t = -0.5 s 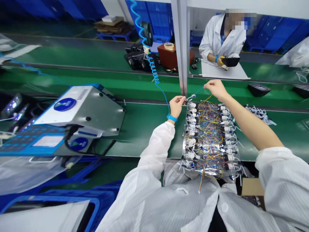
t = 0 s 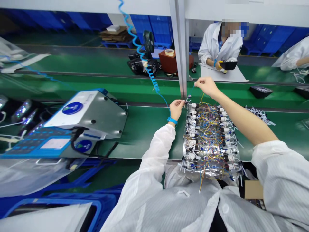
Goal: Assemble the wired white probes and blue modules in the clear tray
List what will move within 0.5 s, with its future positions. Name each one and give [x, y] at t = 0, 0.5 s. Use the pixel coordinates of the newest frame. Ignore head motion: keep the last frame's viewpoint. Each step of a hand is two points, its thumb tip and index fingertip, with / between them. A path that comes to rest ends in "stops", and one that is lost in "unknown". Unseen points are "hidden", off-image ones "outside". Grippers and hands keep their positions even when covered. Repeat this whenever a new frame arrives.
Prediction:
left hand: [185, 101]/[183, 102] [181, 110]/[181, 109]
right hand: [195, 84]/[195, 87] [211, 104]/[211, 101]

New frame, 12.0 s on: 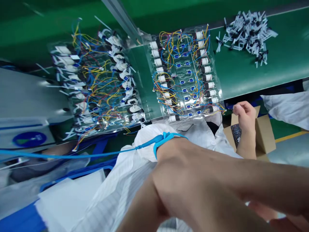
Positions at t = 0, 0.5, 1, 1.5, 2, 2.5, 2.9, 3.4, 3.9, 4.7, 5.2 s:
small black connector with white tubes: hidden hidden hidden hidden hidden hidden hidden hidden hidden [251, 86] [241, 102]
right hand: [236, 105]/[236, 107] [220, 115]/[224, 110] [224, 112]/[225, 110] [228, 105]/[229, 104] [224, 106]/[225, 104] [222, 111]/[225, 104] [228, 110]/[231, 104] [226, 112]/[228, 107] [255, 71]/[257, 72] [246, 91]/[247, 87] [235, 103]/[235, 104]

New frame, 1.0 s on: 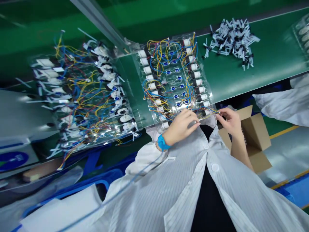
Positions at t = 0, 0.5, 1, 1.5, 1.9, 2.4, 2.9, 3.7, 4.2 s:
small black connector with white tubes: hidden hidden hidden hidden hidden hidden hidden [239, 89] [231, 104]
left hand: [200, 124]/[199, 123] [188, 134]/[196, 129] unknown
right hand: [216, 116]/[217, 113] [219, 108]/[220, 107] [215, 110]/[217, 108] [213, 115]/[216, 108] [219, 113]/[222, 108] [217, 116]/[219, 111] [242, 74]/[244, 75] [234, 94]/[236, 90] [225, 107]/[225, 107]

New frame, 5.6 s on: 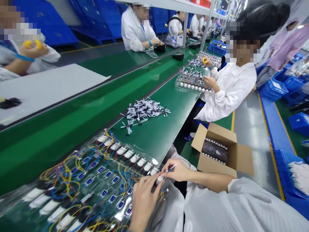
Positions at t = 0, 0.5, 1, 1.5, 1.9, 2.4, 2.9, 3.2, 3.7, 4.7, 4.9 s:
small black connector with white tubes: hidden hidden hidden hidden hidden [166, 112] [162, 133] [163, 141] [161, 163] stops
left hand: [161, 181]/[161, 174] [162, 179]/[163, 173] [164, 175]/[159, 168] [163, 176]/[160, 173] [160, 173]/[156, 167] [157, 175]/[159, 167] [156, 173]/[156, 169] [157, 171]/[155, 165] stops
right hand: [160, 179]/[167, 171] [165, 176]/[164, 178] [160, 174]/[164, 170] [159, 175]/[164, 174] [164, 175]/[162, 173] [166, 113]/[168, 115] [162, 137]/[165, 137] [157, 148]/[160, 145] [155, 169]/[157, 167] [157, 167]/[157, 167] [158, 168]/[157, 168]

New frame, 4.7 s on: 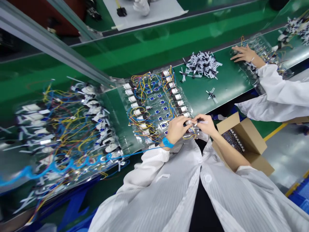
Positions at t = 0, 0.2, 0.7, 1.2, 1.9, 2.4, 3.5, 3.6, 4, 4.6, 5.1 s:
small black connector with white tubes: [211, 94] [211, 94] [211, 94] [211, 94] [211, 94] [210, 96] [221, 85] [219, 83] [219, 83] [196, 104] [196, 97]
left hand: [191, 124]/[190, 120] [191, 124]/[190, 120] [192, 124]/[190, 120] [192, 123]/[191, 120] [185, 119]/[188, 116] [187, 119]/[187, 114] [187, 119]/[188, 115] [187, 119]/[188, 115] [187, 120]/[188, 115] [187, 120]/[187, 116] [188, 119]/[187, 113]
right hand: [193, 122]/[192, 122] [193, 123]/[192, 123] [192, 121]/[194, 121] [192, 121]/[194, 122] [215, 101]/[214, 99] [213, 96]/[214, 95] [217, 84]/[216, 84] [219, 84]/[218, 82] [217, 80]/[215, 83] [191, 106]/[191, 107] [190, 102]/[192, 102]

